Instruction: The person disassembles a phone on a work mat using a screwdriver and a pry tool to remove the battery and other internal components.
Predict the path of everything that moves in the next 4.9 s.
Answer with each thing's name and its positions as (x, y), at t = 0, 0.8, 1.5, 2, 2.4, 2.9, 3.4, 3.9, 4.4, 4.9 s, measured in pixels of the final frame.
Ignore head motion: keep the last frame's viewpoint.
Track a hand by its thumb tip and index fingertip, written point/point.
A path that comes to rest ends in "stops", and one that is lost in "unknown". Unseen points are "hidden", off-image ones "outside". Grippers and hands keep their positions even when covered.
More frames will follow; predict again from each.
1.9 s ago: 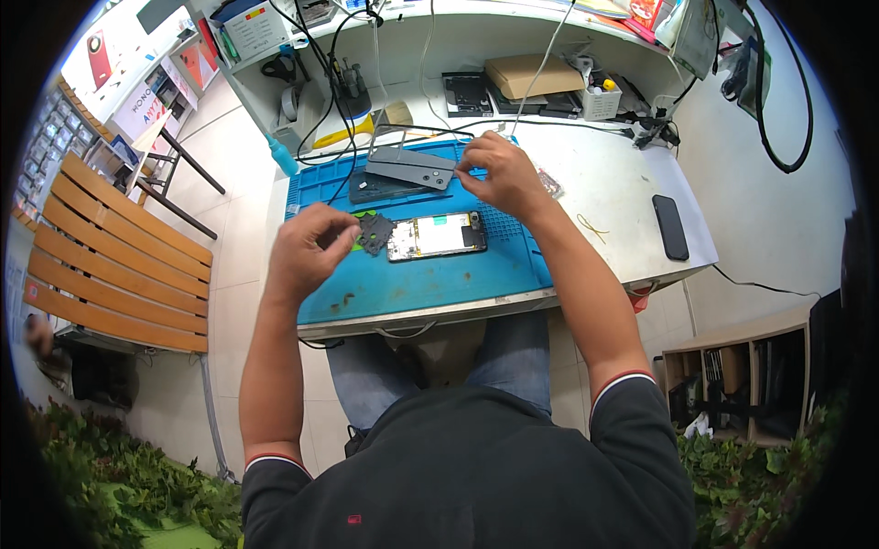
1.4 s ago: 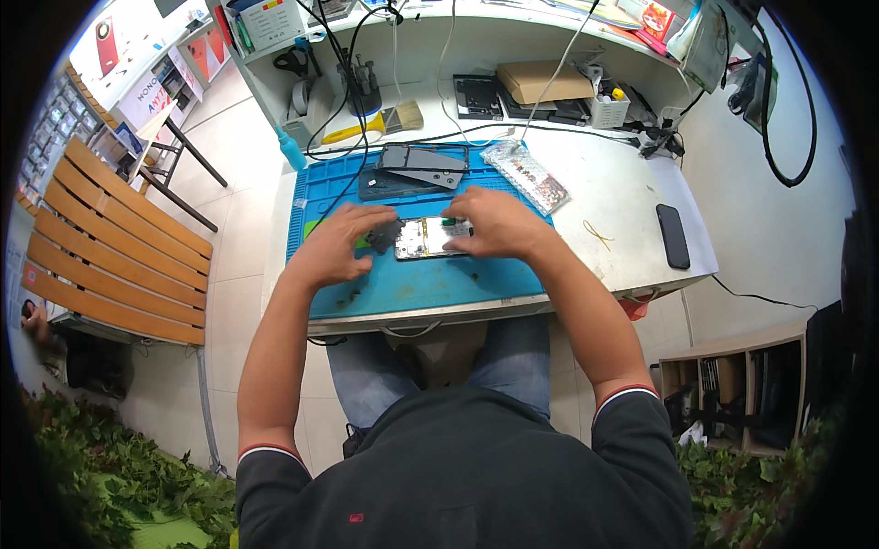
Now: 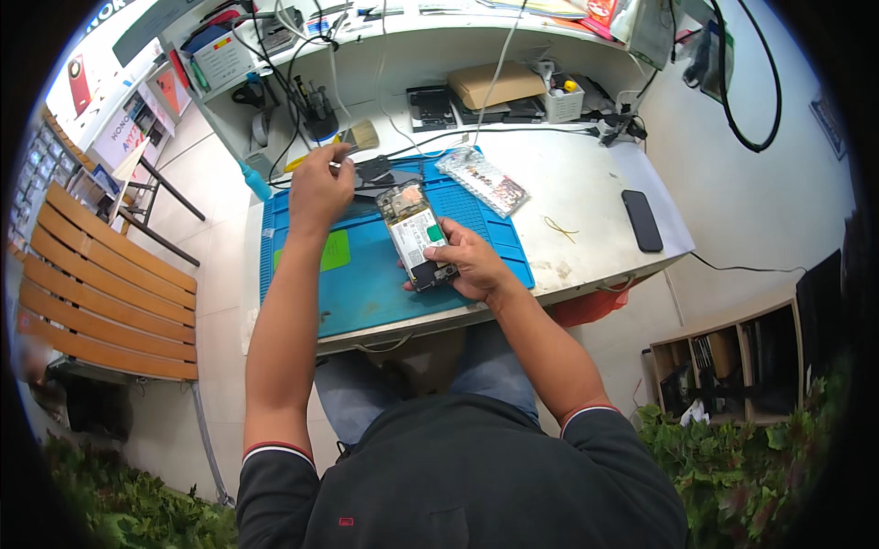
opened phone body with battery: (416, 236) (396, 231) (388, 227) stops
left hand: (348, 165)/(349, 149) (379, 219)/(388, 196) (391, 240)/(382, 220) (393, 242)/(377, 223) (395, 242)/(376, 224) (405, 249)/(383, 233) (401, 251)/(394, 238) stops
right hand: (422, 252)/(410, 223) (390, 262)/(385, 203) (423, 214)/(377, 205) (416, 225)/(384, 196) (417, 227)/(389, 196) (419, 227)/(392, 198) (425, 226)/(389, 202) (417, 234)/(393, 200) stops

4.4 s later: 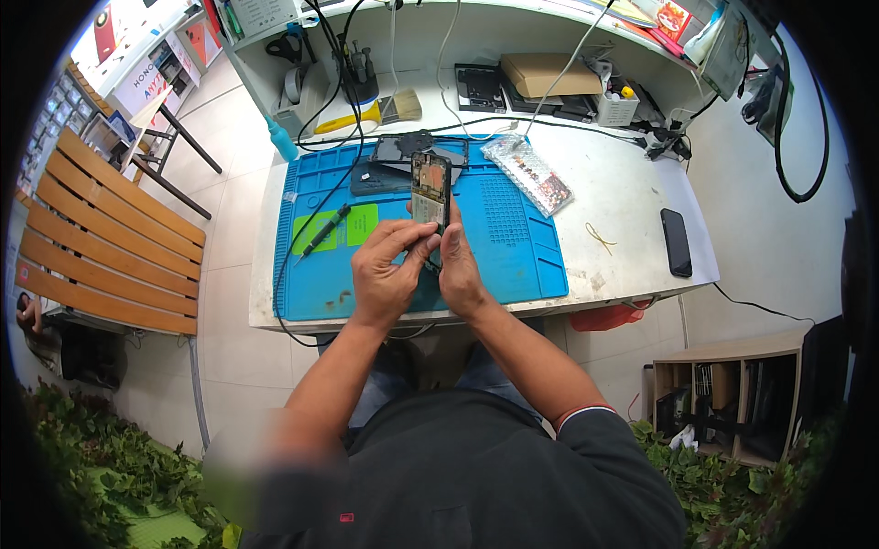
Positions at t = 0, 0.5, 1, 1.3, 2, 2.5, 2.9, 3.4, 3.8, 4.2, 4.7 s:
opened phone body with battery: (430, 210) (431, 210) (430, 210) (423, 212) (422, 215) (416, 210) (421, 208) (406, 212) (405, 210) (408, 208) (411, 204)
left hand: (435, 242)/(433, 225) (435, 238)/(428, 223) (434, 237)/(427, 226) (427, 234)/(416, 231) (429, 237)/(421, 239) (428, 228)/(423, 239) (423, 211)/(423, 237) (426, 235)/(407, 252) (429, 226)/(421, 247) (433, 223)/(423, 245) (435, 222)/(423, 240)
right hand: (457, 228)/(432, 187) (459, 226)/(435, 184) (455, 231)/(436, 184) (451, 229)/(424, 185) (460, 218)/(421, 188) (441, 206)/(414, 182) (457, 195)/(409, 191) (439, 205)/(404, 181) (427, 199)/(408, 232) (432, 196)/(414, 231) (436, 192)/(418, 228)

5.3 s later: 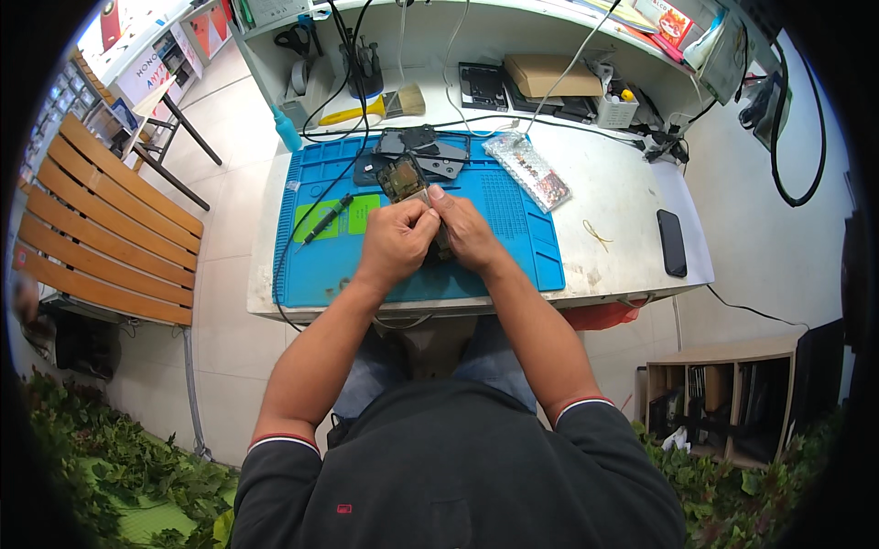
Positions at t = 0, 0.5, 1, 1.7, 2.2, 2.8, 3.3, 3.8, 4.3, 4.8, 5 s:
opened phone body with battery: (412, 196) (434, 200) (441, 200) (440, 200) (439, 197) (421, 217) (413, 235) (406, 253) stops
light blue squeeze bottle: (286, 130) (286, 130) (286, 130) (286, 130) (286, 130) (288, 120) (322, 191) (377, 228) (377, 233) (386, 225) (387, 224)
left hand: (434, 210)/(427, 230) (431, 219)/(430, 212) (436, 258)/(434, 233) (433, 260)/(436, 245) (422, 254)/(427, 240) (301, 122)/(279, 121) (330, 207)/(318, 173) (363, 246)/(373, 212) (364, 251)/(373, 217) (371, 246)/(379, 214) (373, 245)/(382, 213)
right hand: (435, 184)/(420, 220) (460, 179)/(422, 191) (469, 177)/(423, 181) (470, 177)/(422, 182) (435, 241)/(430, 185) (436, 260)/(423, 201) (447, 257)/(425, 223) stops

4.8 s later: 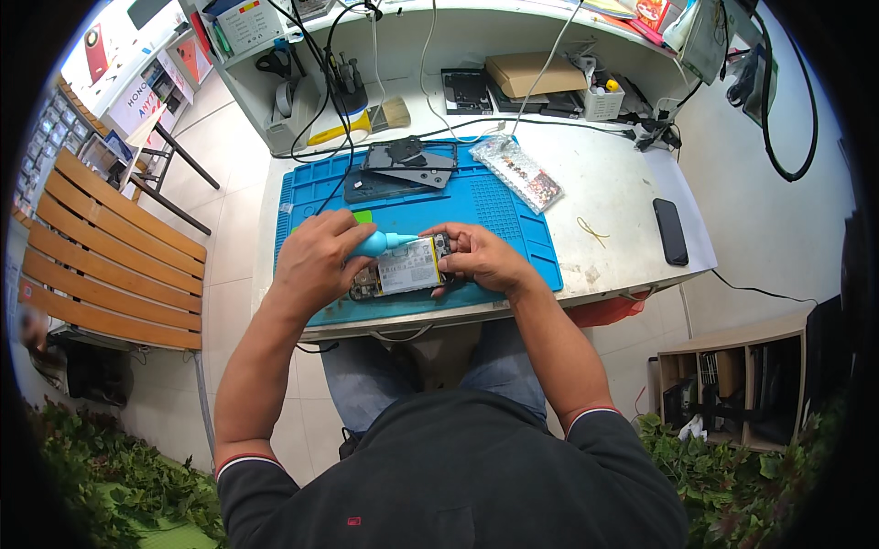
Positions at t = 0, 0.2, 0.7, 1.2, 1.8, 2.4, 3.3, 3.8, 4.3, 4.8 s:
opened phone body with battery: (401, 268) (402, 268) (402, 268) (402, 268) (397, 254) (397, 222) (417, 242) (414, 250) (409, 263) (406, 265)
light blue squeeze bottle: (375, 243) (376, 242) (376, 237) (369, 241) (261, 157) (277, 154) stops
left hand: (366, 263)/(371, 231) (368, 262)/(373, 230) (364, 256)/(373, 225) (355, 259)/(365, 230) (274, 158)/(256, 154) (372, 257)/(368, 258) (422, 253)/(391, 244) (423, 260)/(407, 271) (418, 255)/(404, 277) (412, 258)/(400, 282)
right hand: (438, 266)/(417, 241) (438, 266)/(418, 240) (440, 265)/(419, 242) (441, 264)/(420, 241) (441, 255)/(420, 230) (430, 249)/(422, 216) (452, 197)/(397, 208) (441, 204)/(394, 215) (421, 207)/(387, 241) (409, 209)/(385, 239)

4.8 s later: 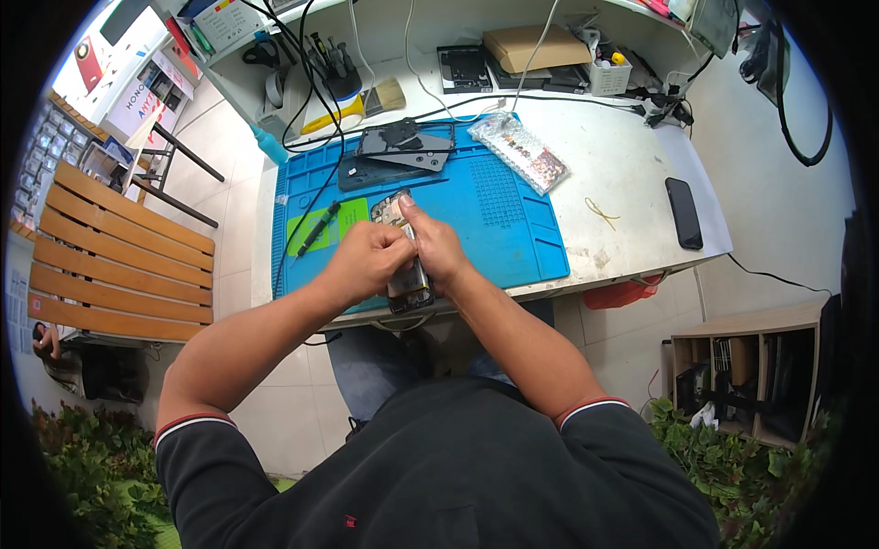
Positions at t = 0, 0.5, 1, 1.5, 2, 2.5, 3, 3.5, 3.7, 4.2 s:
opened phone body with battery: (404, 253) (402, 254) (404, 253) (395, 234) (382, 225) (387, 224) (385, 235) (370, 224) stops
left hand: (409, 246)/(397, 270) (409, 243)/(398, 271) (407, 245)/(400, 271) (404, 222)/(400, 243) (404, 226)/(404, 246) (411, 226)/(401, 249) (402, 236)/(388, 270) (399, 227)/(402, 251) stops
right hand: (405, 194)/(382, 226) (397, 197)/(378, 234) (398, 196)/(381, 231) (390, 183)/(377, 230) (387, 189)/(404, 243) (397, 185)/(383, 221) (383, 203)/(374, 247) (378, 199)/(387, 244) (379, 201)/(395, 248) (381, 202)/(400, 251)

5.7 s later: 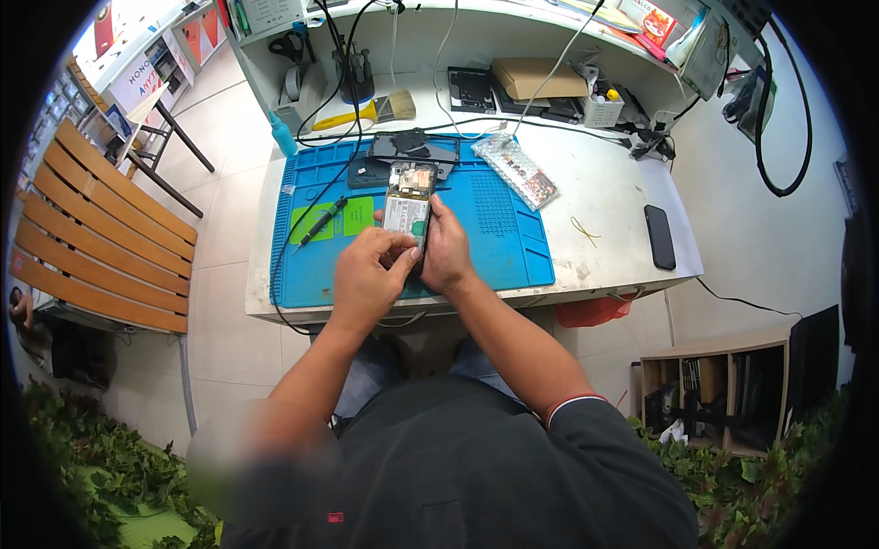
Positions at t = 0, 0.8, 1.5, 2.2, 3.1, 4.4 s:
opened phone body with battery: (407, 217) (421, 214) (423, 213) (423, 213) (424, 213) (415, 214)
right hand: (436, 194)/(394, 193) (452, 203)/(409, 191) (454, 203)/(410, 191) (454, 203)/(411, 191) (455, 203)/(407, 193) (425, 237)/(407, 196)

